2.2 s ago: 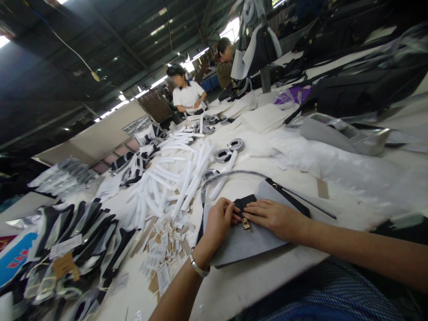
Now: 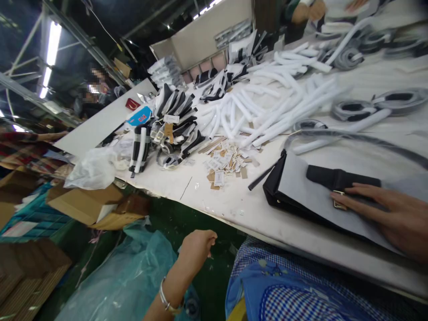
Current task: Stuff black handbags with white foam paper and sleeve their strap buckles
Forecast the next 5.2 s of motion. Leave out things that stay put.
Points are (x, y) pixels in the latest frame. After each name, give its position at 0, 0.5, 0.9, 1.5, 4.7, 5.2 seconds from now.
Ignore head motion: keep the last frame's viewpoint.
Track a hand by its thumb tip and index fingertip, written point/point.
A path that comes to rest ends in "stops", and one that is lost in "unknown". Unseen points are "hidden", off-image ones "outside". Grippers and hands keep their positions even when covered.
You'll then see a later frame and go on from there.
white rectangular foam pad: hidden hidden hidden hidden (370, 173) (365, 187)
left hand: (215, 239)/(219, 243) (330, 223)/(354, 212) (309, 216)/(344, 217) (313, 217)/(349, 209) (329, 208)/(343, 203) (312, 208)/(343, 201)
right hand: (371, 215)/(341, 202) (373, 211)/(335, 195) (370, 208)/(335, 192) (373, 218)/(334, 197) (349, 149)/(320, 140) (403, 196)/(373, 172)

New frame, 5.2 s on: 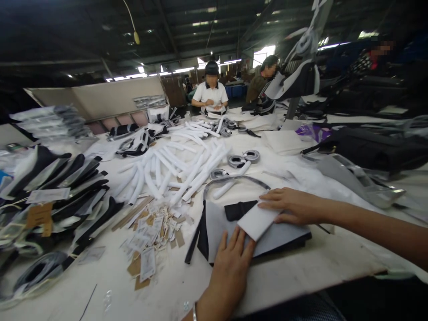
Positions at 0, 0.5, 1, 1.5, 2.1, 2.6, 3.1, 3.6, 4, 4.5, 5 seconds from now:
white rectangular foam pad: (261, 218) (254, 234) (249, 232) (254, 228) (258, 231) (258, 231) (261, 234) (264, 232) (264, 232) (264, 232) (260, 231)
white foam tube: (233, 180) (233, 180) (233, 180) (233, 180) (233, 180) (233, 180) (233, 180) (233, 180) (233, 180) (235, 174) (277, 207)
left hand: (243, 254)/(256, 236) (249, 254)/(258, 236) (237, 260)/(252, 246) (239, 257)/(256, 241) (243, 258)/(258, 244) (245, 265)/(257, 252) (262, 256)/(265, 227) (248, 250)/(268, 231) (247, 248)/(268, 231) (260, 240)/(266, 231) (255, 254)/(265, 229)
right hand: (275, 220)/(259, 206) (265, 248)/(248, 228) (254, 253)/(241, 230) (260, 249)/(246, 228) (263, 250)/(249, 233) (261, 251)/(246, 233) (265, 237)/(254, 238) (316, 236)/(308, 221) (281, 190)/(271, 188) (243, 164)/(244, 161) (321, 190)/(304, 179)

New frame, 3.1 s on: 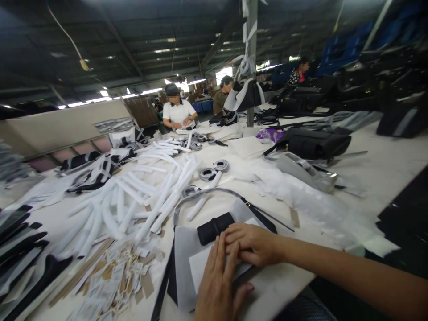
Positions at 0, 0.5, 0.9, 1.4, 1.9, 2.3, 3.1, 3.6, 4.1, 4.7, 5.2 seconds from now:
black handbag with tissue-covered flap: (221, 251) (221, 251) (221, 251) (221, 251) (224, 249) (222, 252) (222, 251) (223, 253) (223, 253) (216, 255) (211, 248)
white rectangular foam pad: (226, 255) (229, 252) (229, 252) (229, 252) (225, 252) (228, 252) (229, 251) (231, 253) (230, 255) (218, 262) (205, 257)
white foam tube: (205, 196) (205, 196) (205, 196) (206, 189) (238, 219) (248, 283) hidden hidden hidden (273, 242) (239, 240)
left hand: (239, 276)/(235, 243) (224, 273)/(239, 247) (222, 272)/(239, 246) (235, 258)/(237, 246) (232, 277)/(237, 244) (231, 274)/(237, 240) (222, 269)/(237, 245) (244, 260)/(249, 240) (240, 263)/(248, 242) (234, 267)/(235, 248) (213, 261)/(216, 238)
right hand: (233, 256)/(224, 260) (281, 238)/(274, 223) (244, 199)/(236, 198) (212, 176)/(213, 173) (271, 193)/(257, 185) (290, 266)/(265, 259) (268, 258)/(250, 250) (277, 255)/(259, 248) (276, 243)/(269, 229) (267, 246)/(253, 232) (334, 234)/(322, 225)

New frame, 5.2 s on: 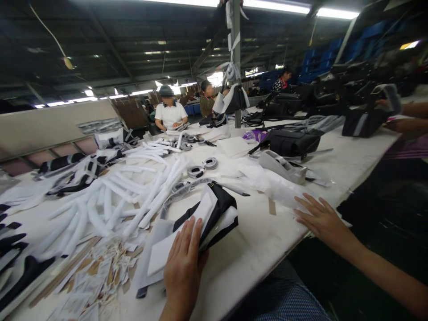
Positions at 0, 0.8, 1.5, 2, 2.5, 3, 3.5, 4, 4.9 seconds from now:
black handbag with tissue-covered flap: (194, 232) (193, 231) (191, 222) (186, 223) (189, 225) (205, 232) (206, 239) (201, 247) (201, 247)
white rectangular foam pad: (185, 233) (185, 231) (175, 233) (173, 229) (181, 226) (207, 230) (210, 243) (205, 249) (205, 249)
white foam tube: (221, 225) (220, 224) (211, 215) (207, 213) (215, 216) hidden hidden hidden hidden
translucent white paper strip: hidden (271, 201) (259, 229) (250, 231) (252, 252) (244, 269) (249, 257) (257, 264) (214, 199)
left hand: (197, 245)/(199, 222) (194, 244)/(198, 220) (189, 239)/(188, 216) (189, 236)/(183, 213) (193, 237)/(195, 213) (218, 240)/(228, 222) (227, 250)/(233, 233) (226, 253)/(229, 236) (226, 255)/(229, 238)
right hand: (302, 216)/(293, 210) (263, 204)/(260, 188) (229, 213)/(223, 203) (235, 202)/(228, 194) (235, 244)/(227, 224) (243, 262)/(234, 257) (212, 195)/(213, 198) (209, 202)/(212, 198) (205, 195)/(209, 193)

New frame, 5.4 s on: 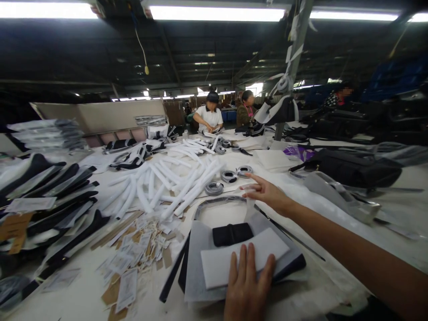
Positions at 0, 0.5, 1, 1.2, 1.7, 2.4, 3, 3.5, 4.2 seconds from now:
translucent white paper strip: (250, 207) (290, 289) (303, 296) (292, 291) (279, 253) (270, 246) (272, 246) (277, 248) (275, 251)
right hand: (246, 192)/(246, 174) (316, 313)/(284, 272) (289, 264)/(278, 255) (285, 281)/(272, 260) (272, 239)/(266, 240) (283, 251)/(275, 248) (286, 264)/(280, 261) (290, 252)/(276, 242) (254, 232)/(248, 228)

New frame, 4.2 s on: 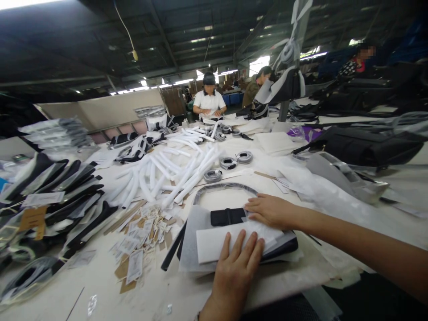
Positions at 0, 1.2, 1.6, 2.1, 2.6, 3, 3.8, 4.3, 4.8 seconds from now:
translucent white paper strip: (269, 233) (267, 234) (269, 235) (268, 230) (271, 230) (294, 283) outside (275, 240) (266, 229)
left hand: (257, 255)/(263, 242) (256, 255)/(265, 242) (256, 256)/(265, 242) (260, 256)/(269, 243) (260, 258)/(270, 243) (258, 260)/(270, 245) (256, 258)/(271, 245) (265, 260)/(268, 249) (260, 252)/(263, 240)
right hand: (248, 216)/(243, 212) (265, 232)/(256, 231) (255, 220)/(243, 224) (251, 221)/(253, 222) (332, 254)/(306, 243) (326, 301)/(302, 287) outside (287, 227)/(265, 224) (258, 217)/(257, 221)

